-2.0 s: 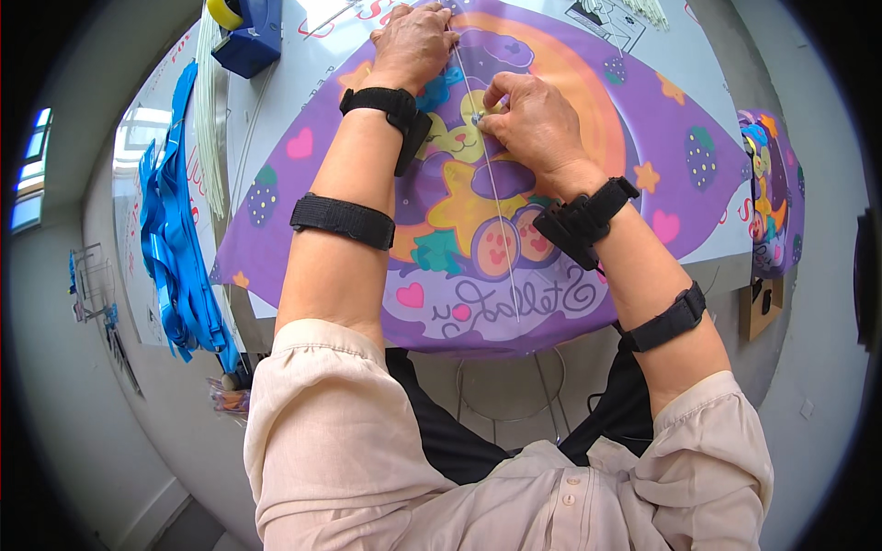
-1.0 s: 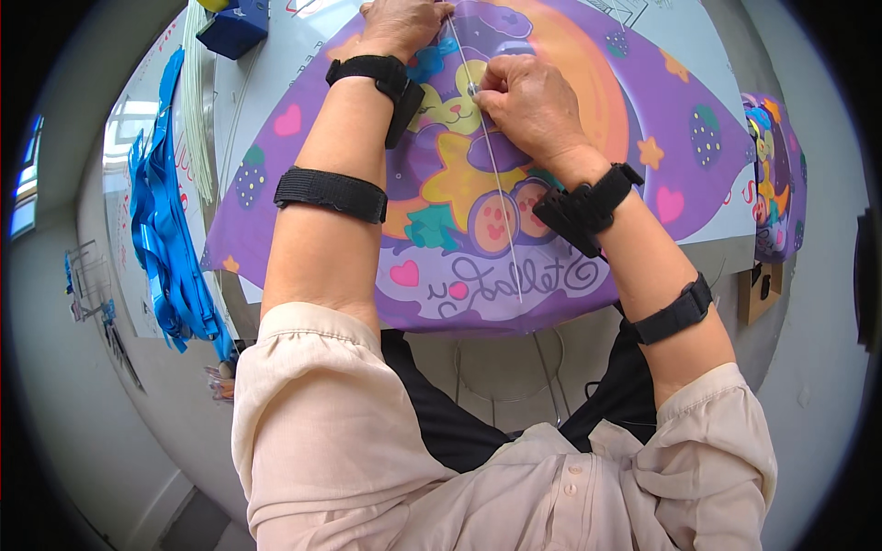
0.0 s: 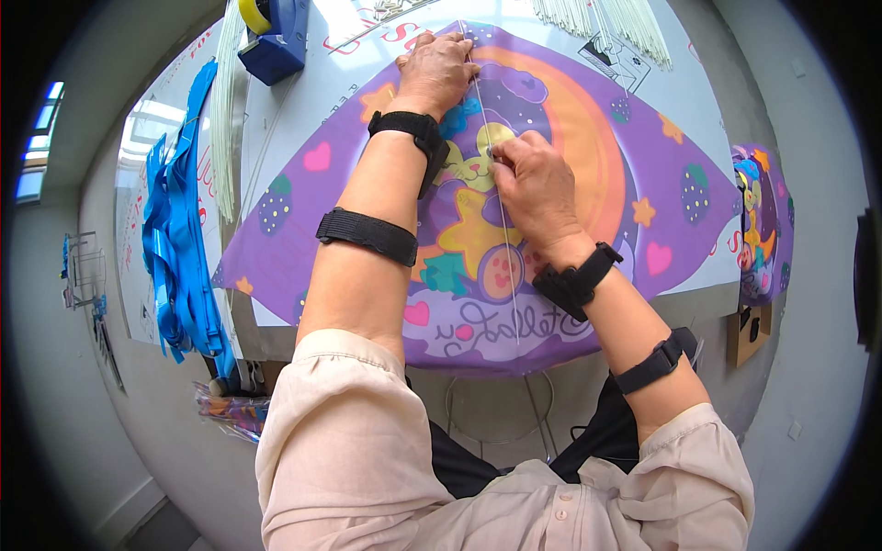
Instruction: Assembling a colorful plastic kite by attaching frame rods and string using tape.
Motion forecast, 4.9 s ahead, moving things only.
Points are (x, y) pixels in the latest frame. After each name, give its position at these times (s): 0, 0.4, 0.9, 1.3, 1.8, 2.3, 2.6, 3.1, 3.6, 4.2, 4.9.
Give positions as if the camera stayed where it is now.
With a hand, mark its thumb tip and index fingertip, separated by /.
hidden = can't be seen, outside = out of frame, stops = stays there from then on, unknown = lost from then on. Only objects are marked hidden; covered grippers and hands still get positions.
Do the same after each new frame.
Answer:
thin white kite rod with connector: (498, 186) (495, 158) (489, 144) (484, 148) (495, 153) (494, 152) (492, 153) (490, 154) (495, 156) (487, 155) (485, 153)
small clear tape piece: hidden hidden hidden hidden hidden (248, 41) (252, 58) (285, 84) (490, 133) (475, 133) (479, 132)
left hand: (475, 68)/(469, 49) (475, 69)/(471, 43) (473, 70)/(467, 44) (468, 69)/(463, 45) (242, 47)/(244, 48) (240, 40)/(237, 43) (254, 58)/(253, 62) (280, 80)/(280, 82) (490, 136)/(483, 140) (473, 130)/(467, 138) (474, 125)/(471, 125)
right hand: (498, 161)/(500, 158) (504, 203)/(500, 169) (491, 202)/(493, 155) (489, 215)/(492, 163) (502, 214)/(503, 164) (503, 214)/(503, 163) unknown

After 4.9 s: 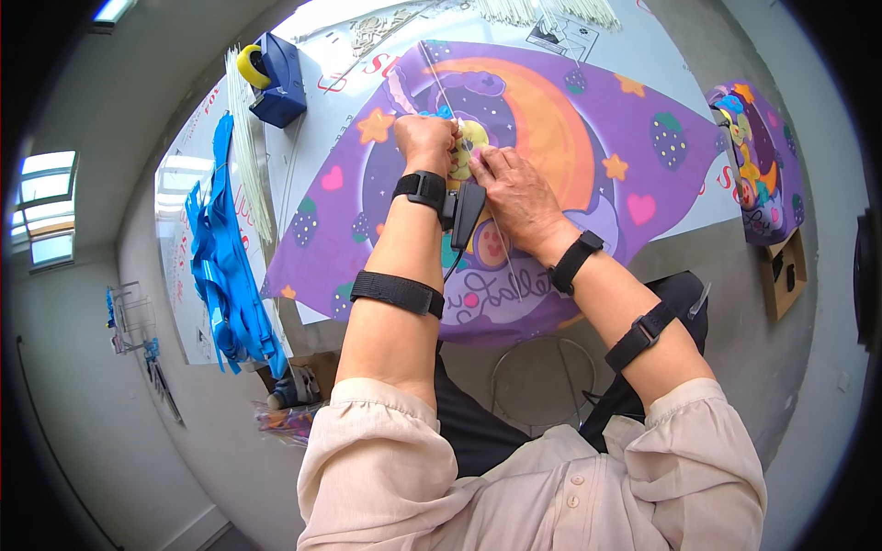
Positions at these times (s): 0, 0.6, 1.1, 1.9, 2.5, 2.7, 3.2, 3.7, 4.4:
thin white kite rod with connector: (466, 149) (466, 147) (468, 150) (467, 147) (471, 153) (482, 180) stops
left hand: (454, 127)/(451, 128) (450, 123)/(447, 125) (461, 131)/(438, 145) (457, 121)/(434, 141) (452, 132)/(456, 95) (456, 129)/(459, 99) (450, 123)/(455, 86) (246, 106)/(245, 106) (259, 104)/(254, 107)
right hand: (492, 186)/(478, 158) (481, 193)/(478, 159) (481, 195)/(479, 157) (478, 195)/(477, 158) (481, 196)/(476, 160) (477, 179)/(477, 157) (470, 149)/(456, 118) (469, 156)/(450, 117) (476, 155)/(458, 114)

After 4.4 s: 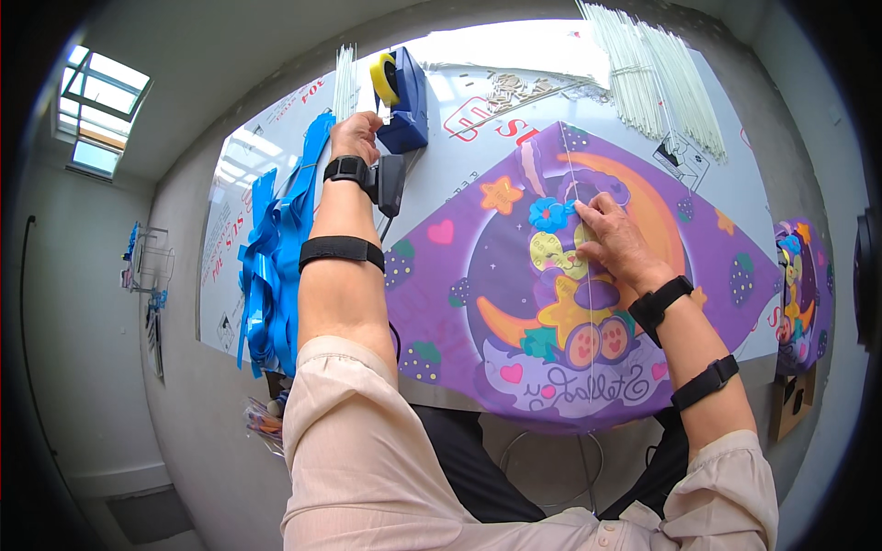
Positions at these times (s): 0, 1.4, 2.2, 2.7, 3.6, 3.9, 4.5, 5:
small clear tape piece: (378, 110) (559, 131) (558, 137) (557, 122) hidden hidden hidden hidden
small clear tape piece: hidden hidden hidden hidden hidden hidden (420, 139) (566, 391)
left hand: (380, 119)/(374, 119) (554, 133)/(555, 129) (558, 138)/(547, 122) (545, 117)/(529, 112) (380, 104)/(376, 103) (381, 117)/(380, 116) (424, 135)/(420, 143) (565, 390)/(564, 387)

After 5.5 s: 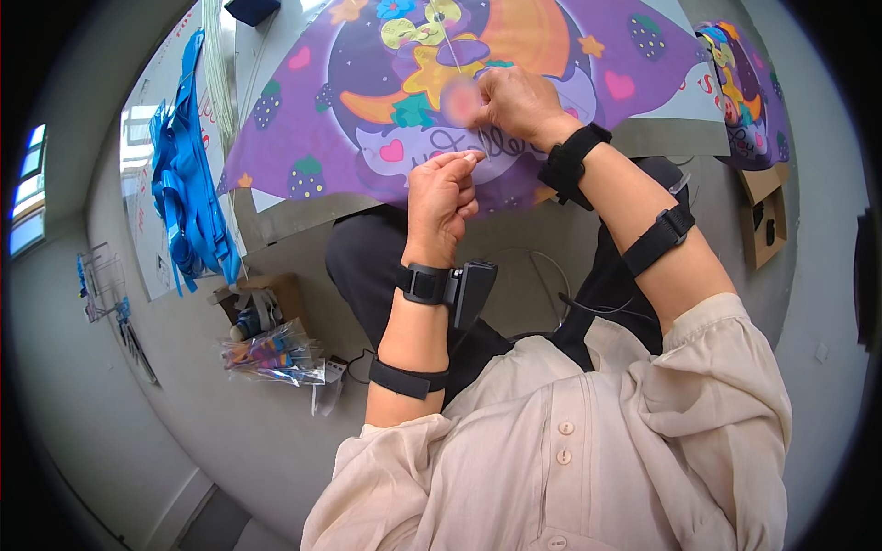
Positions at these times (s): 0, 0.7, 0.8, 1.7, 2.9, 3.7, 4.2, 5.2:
thin white kite rod with connector: (455, 58) (459, 58) (461, 58) (460, 49) outside stops
left hand: (471, 155)/(479, 155) (477, 150)/(484, 150) (478, 151)/(485, 149) (484, 156)/(462, 152) (520, 181)/(491, 125) (355, 97)/(319, 70) (229, 42)/(232, 42) outside
right hand: (471, 124)/(494, 106) (469, 121)/(491, 105) (471, 122)/(490, 103) (467, 125)/(481, 98) (437, 43)/(439, 4) (507, 5)/outside (405, 40)/(417, 30) (346, 71)/(350, 59)

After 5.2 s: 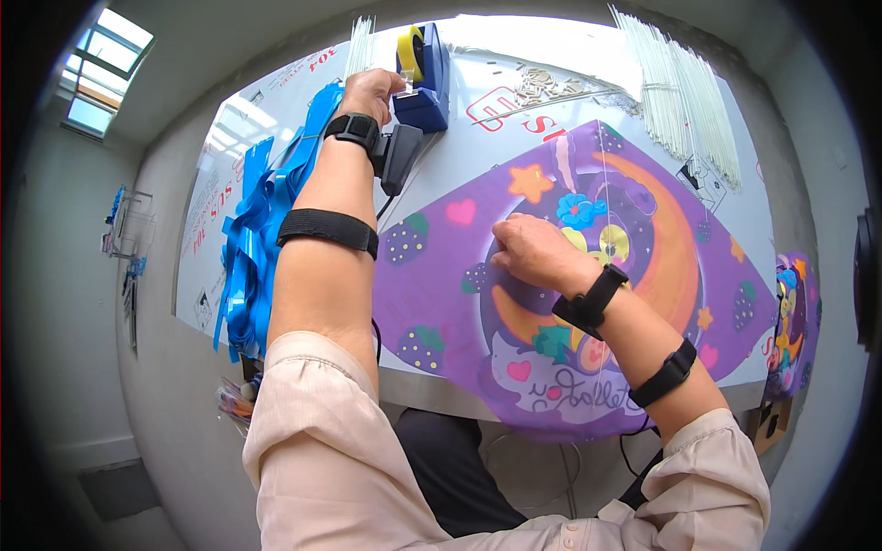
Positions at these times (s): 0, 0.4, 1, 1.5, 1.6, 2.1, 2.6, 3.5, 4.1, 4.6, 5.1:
thin white kite rod: (425, 158) (425, 158) (375, 200) hidden hidden hidden hidden (403, 255) (400, 240) stops
long clear tape strip: (408, 83) (381, 124) hidden hidden hidden hidden hidden hidden (392, 132) (387, 259) (389, 287)
left hand: (400, 79)/(399, 81) (367, 144)/(371, 150) (363, 138)/(355, 140) (356, 125)/(348, 123) (361, 121)/(353, 120) (362, 120)/(355, 119) (361, 122)/(356, 119) (355, 121)/(349, 118) (379, 171)/(373, 178) (367, 357)/(366, 367) (372, 430)/(371, 443)
right hand: (497, 258)/(504, 245) (453, 195)/(460, 194) (380, 205)/(379, 204) (377, 216)/(380, 215) (375, 217)/(378, 217) (364, 221)/(366, 219) (327, 234)/(323, 224) (415, 227)/(404, 224) (451, 123)/(425, 98) (444, 105)/(426, 99) (435, 118)/(422, 97)

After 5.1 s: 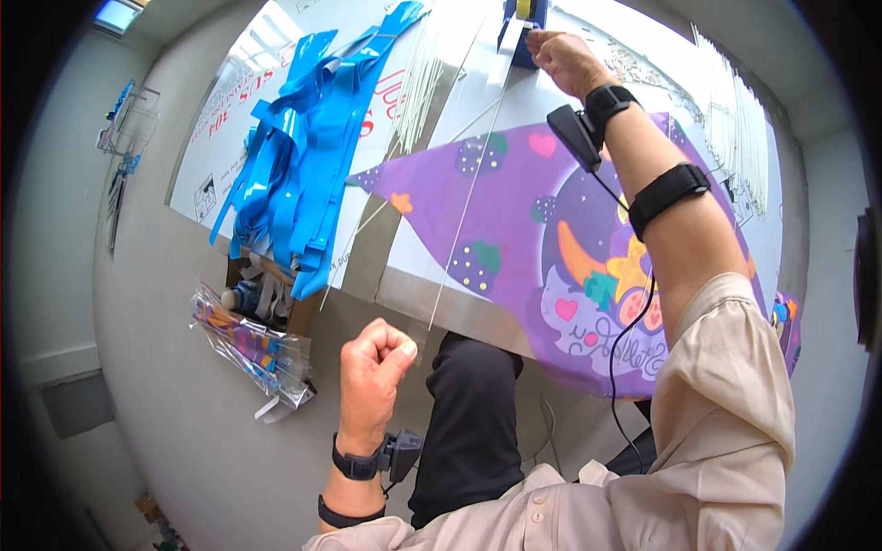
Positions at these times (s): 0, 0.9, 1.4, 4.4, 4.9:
long clear tape strip: (462, 193) (474, 192) (474, 192) (612, 357) (612, 357)
left hand: (412, 346)/(407, 362) (425, 382)/(418, 392) (420, 377)/(414, 387) (608, 350)/(604, 349) (607, 348)/(600, 349)
right hand: (533, 54)/(521, 33) (531, 23)/(525, 24) (532, 29)/(526, 28) unknown

